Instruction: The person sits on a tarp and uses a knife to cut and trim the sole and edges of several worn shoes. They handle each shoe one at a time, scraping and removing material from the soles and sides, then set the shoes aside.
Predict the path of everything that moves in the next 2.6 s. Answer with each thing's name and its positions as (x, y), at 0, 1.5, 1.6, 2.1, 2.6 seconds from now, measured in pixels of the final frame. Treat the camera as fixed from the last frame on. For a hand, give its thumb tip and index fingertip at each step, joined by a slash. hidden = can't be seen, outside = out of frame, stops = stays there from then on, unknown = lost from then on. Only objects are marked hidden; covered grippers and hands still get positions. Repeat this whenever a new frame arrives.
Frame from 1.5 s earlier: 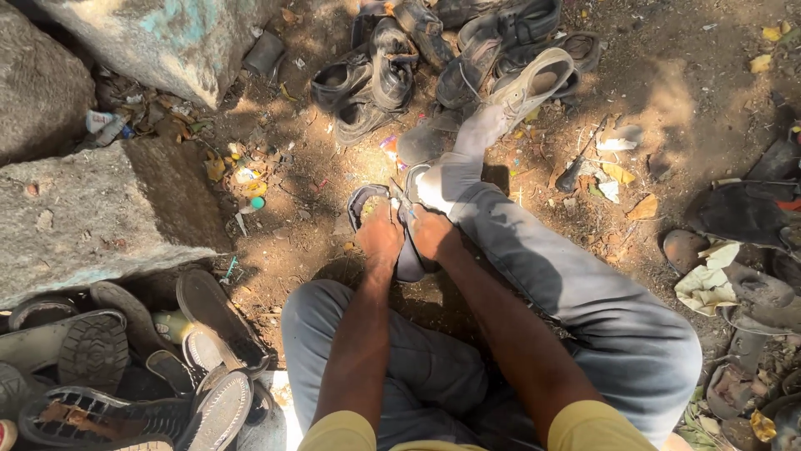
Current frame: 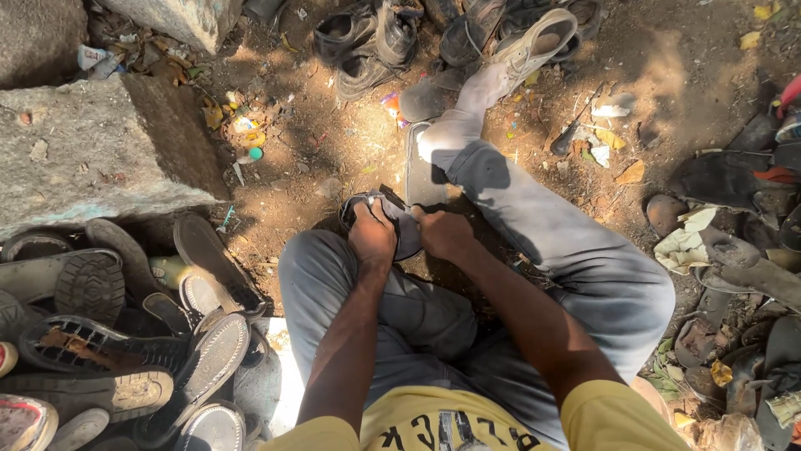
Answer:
dark shoe upper: (386, 222) (785, 221) hidden hidden hidden
knife: (399, 203) (459, 226) (465, 223) (433, 213) (443, 224)
gray-brown insole: (424, 173) (424, 173) (424, 173) (418, 177) (388, 182)
left hand: (377, 201)/(368, 211) (637, 284)/(647, 237) (636, 338)/(666, 295) (418, 189)/(402, 173) (380, 201)/(375, 201)
right hand: (426, 232)/(418, 212) (475, 252)/(475, 230) (481, 251)/(481, 231) (441, 232)/(446, 234) (457, 253)/(458, 243)

